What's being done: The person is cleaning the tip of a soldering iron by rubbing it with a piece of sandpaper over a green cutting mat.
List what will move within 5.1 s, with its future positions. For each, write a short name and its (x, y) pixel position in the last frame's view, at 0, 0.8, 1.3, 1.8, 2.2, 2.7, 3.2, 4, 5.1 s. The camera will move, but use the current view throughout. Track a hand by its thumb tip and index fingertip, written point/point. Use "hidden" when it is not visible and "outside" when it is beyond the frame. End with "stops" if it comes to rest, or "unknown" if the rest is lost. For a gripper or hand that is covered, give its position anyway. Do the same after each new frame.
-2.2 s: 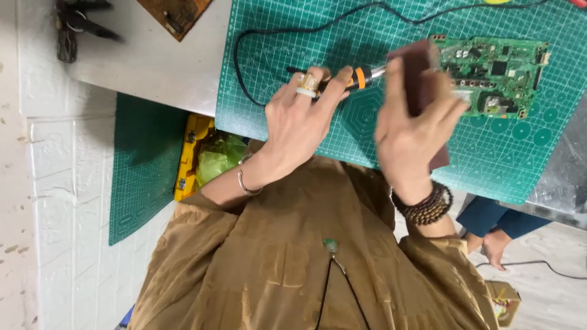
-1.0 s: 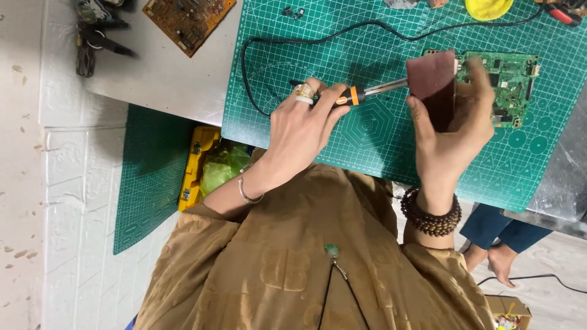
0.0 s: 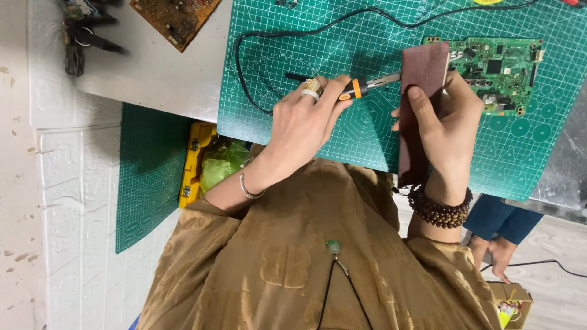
black and orange soldering iron: (358, 88) (360, 89) (359, 87) (361, 85) (363, 85) (366, 87) (364, 87) (363, 92) (362, 108)
reddish-brown sandpaper strip: (420, 112) (426, 102) (423, 96) (419, 103) (428, 97) (431, 86) (437, 75) (433, 79) (421, 108)
left hand: (349, 97)/(344, 78) (351, 100)/(348, 80) (349, 96)/(345, 80) (353, 96)/(349, 76) (354, 97)/(351, 77) (358, 96)/(355, 78) (354, 101)/(354, 82) (355, 107)/(353, 84) (350, 118)/(352, 97)
right hand: (412, 88)/(420, 94) (416, 76)/(414, 90) (411, 70)/(414, 79) (410, 90)/(410, 82) (408, 94)/(401, 110) (421, 73)/(400, 102) (426, 60)/(404, 90) (424, 64)/(404, 96) (409, 93)/(394, 130)

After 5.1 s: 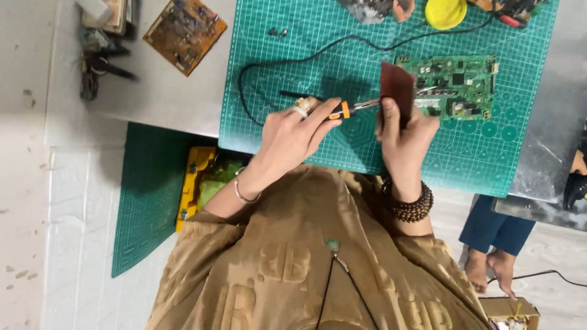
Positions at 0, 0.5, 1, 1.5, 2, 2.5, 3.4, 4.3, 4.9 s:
reddish-brown sandpaper strip: (398, 110) (414, 109) (413, 101) (416, 99) (401, 104) (369, 119) (413, 102) (410, 94) (425, 93)
right hand: (386, 97)/(377, 131) (402, 97)/(389, 130) (401, 88)/(386, 119) (406, 86)/(388, 119) (392, 93)/(378, 125) (355, 108)/(358, 138) (408, 87)/(399, 107) (400, 89)/(387, 107) (414, 85)/(402, 120)

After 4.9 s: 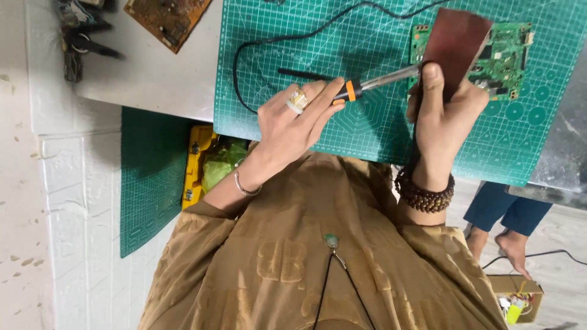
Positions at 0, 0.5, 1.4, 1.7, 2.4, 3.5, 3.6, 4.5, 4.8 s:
black and orange soldering iron: (351, 91) (342, 85) (352, 88) (354, 85) (356, 85) (356, 83) (356, 85) (356, 80) (355, 80)
reddish-brown sandpaper strip: (445, 75) (428, 82) (456, 73) (429, 76) (432, 68) (400, 73) (419, 68) (399, 74) (393, 76)
left hand: (344, 102)/(338, 81) (333, 95)/(332, 74) (340, 101)/(343, 78) (344, 103)/(350, 81) (341, 100)/(348, 82) (330, 98)/(345, 86) (334, 100)/(346, 86) (333, 96)/(347, 82) (332, 95)/(345, 79)
right hand: (432, 66)/(416, 106) (422, 71)/(411, 75) (446, 68)/(421, 94) (420, 64)/(400, 92) (421, 54)/(404, 83) (392, 66)/(382, 100) (408, 58)/(394, 89) (385, 67)/(374, 96) (376, 70)/(368, 108)

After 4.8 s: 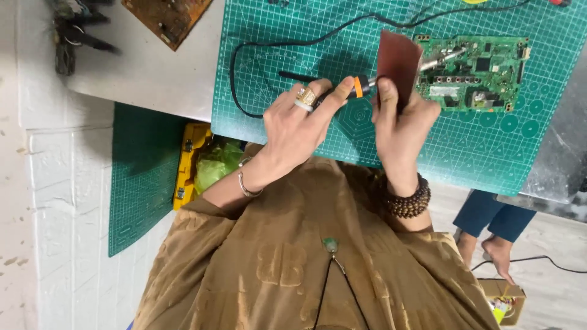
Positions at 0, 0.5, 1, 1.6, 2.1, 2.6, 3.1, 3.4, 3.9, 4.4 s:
black and orange soldering iron: (359, 87) (360, 88) (362, 89) (359, 87) (335, 87) (325, 86) (332, 89) stops
reddish-brown sandpaper strip: (396, 84) (401, 87) (401, 85) (425, 88) (385, 100) (516, 110) (441, 109) (443, 108) stops
left hand: (335, 101)/(349, 86) (346, 103)/(353, 86) (341, 103)/(352, 87) (345, 102)/(349, 83) (321, 95)/(327, 76) (310, 90)/(318, 78) (315, 92)/(328, 77) (319, 94)/(326, 77) (319, 96)/(325, 78) (322, 94)/(327, 82)
right hand: (380, 78)/(370, 115) (386, 81)/(376, 117) (384, 76)/(376, 111) (412, 80)/(421, 85) (366, 120)/(380, 76) (494, 134)/(535, 79) (401, 101)/(365, 86) (407, 101)/(364, 91) (407, 102)/(368, 91) (387, 110)/(369, 91)

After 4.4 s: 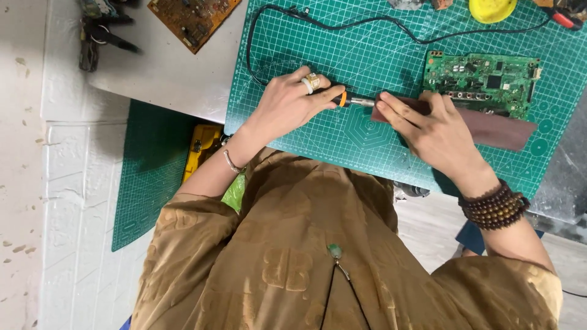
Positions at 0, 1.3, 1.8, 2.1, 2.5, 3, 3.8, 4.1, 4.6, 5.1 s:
reddish-brown sandpaper strip: (457, 123) (453, 120) (445, 115) (453, 121) (451, 121) (453, 121) (448, 122) (443, 121) (456, 125) (471, 120)
right hand: (398, 122)/(381, 103) (396, 118)/(378, 100) (389, 111)/(362, 98) (392, 120)/(376, 103) (388, 121)/(372, 102) (388, 117)/(375, 96) (383, 118)/(370, 96) (378, 118)/(368, 97) (390, 121)/(379, 98) (411, 100)/(410, 82)

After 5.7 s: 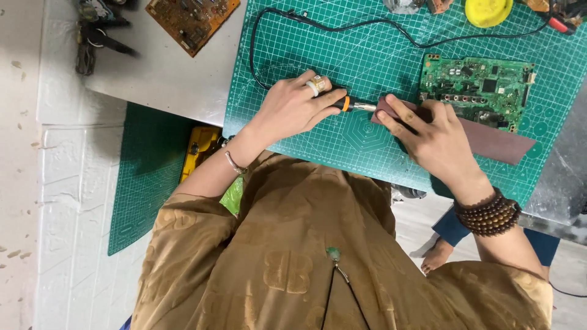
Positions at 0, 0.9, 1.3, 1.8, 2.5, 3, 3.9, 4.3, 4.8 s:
reddish-brown sandpaper strip: (456, 133) (452, 129) (445, 126) (446, 127) (454, 129) (454, 128) (447, 126) (456, 131) (450, 129)
right hand: (411, 121)/(378, 111) (394, 124)/(376, 110) (400, 116)/(365, 109) (394, 116)/(366, 108) (403, 124)/(379, 111) (400, 123)/(377, 110) (386, 120)/(364, 105) (395, 125)/(379, 111) (385, 123)/(369, 106)

